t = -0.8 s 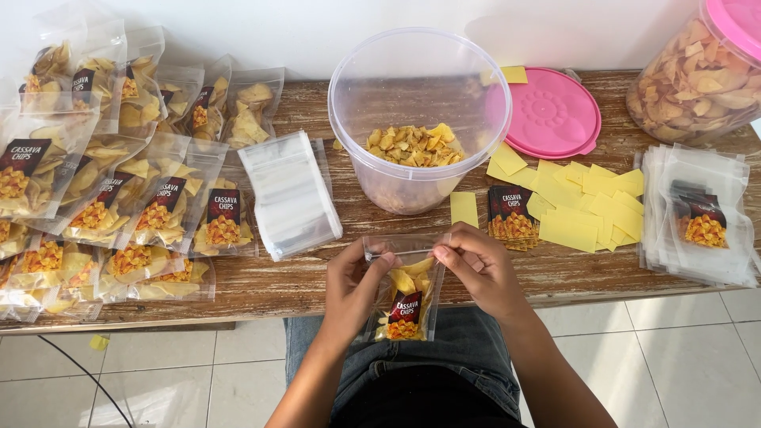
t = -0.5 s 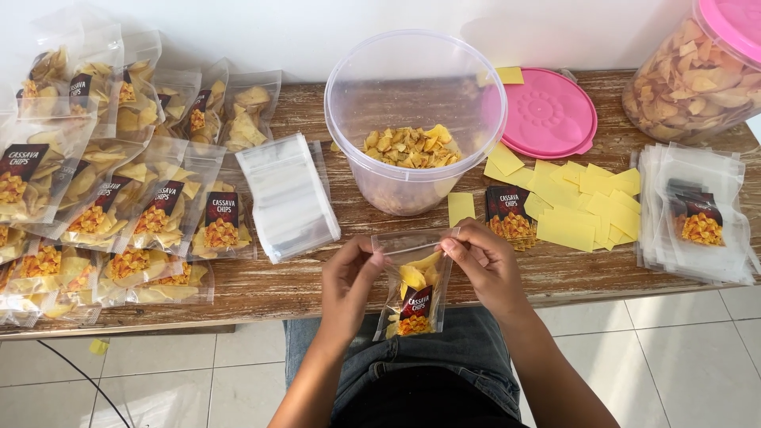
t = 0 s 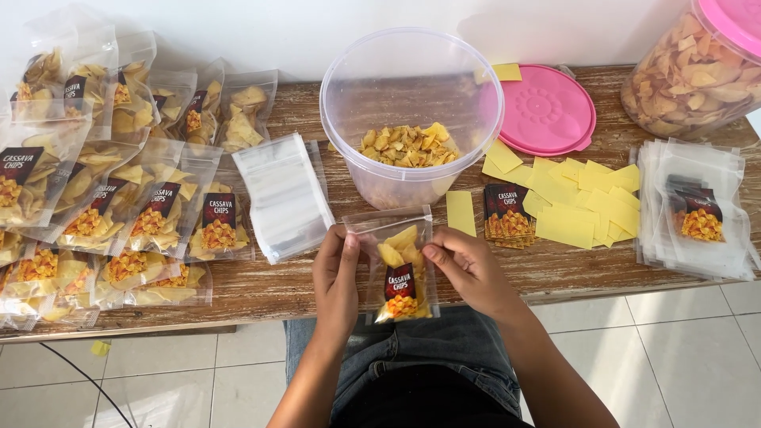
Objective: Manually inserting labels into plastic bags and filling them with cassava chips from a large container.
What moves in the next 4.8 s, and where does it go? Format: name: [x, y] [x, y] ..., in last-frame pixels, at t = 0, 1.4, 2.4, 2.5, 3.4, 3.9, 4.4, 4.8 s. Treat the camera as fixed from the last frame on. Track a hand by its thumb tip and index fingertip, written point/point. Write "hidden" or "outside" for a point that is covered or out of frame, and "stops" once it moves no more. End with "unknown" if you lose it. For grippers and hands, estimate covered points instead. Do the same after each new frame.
clear labeled bag of cassava chips: [397, 269] [416, 259] [414, 259] [414, 259] [395, 266] [143, 204] [20, 57] [65, 58]
left hand: [348, 234]/[369, 244] [393, 251]/[395, 266] [376, 244]/[387, 264] [378, 241]/[389, 262] [348, 250]/[367, 257] [105, 281]/[26, 268] [115, 225]/[61, 208] [194, 251]/[173, 244]
right hand: [428, 246]/[430, 268] [453, 236]/[453, 262] [450, 234]/[450, 260] [450, 235]/[451, 260] [428, 246]/[423, 267] [207, 199]/[213, 207] [77, 46]/[73, 67] [106, 40]/[102, 57]

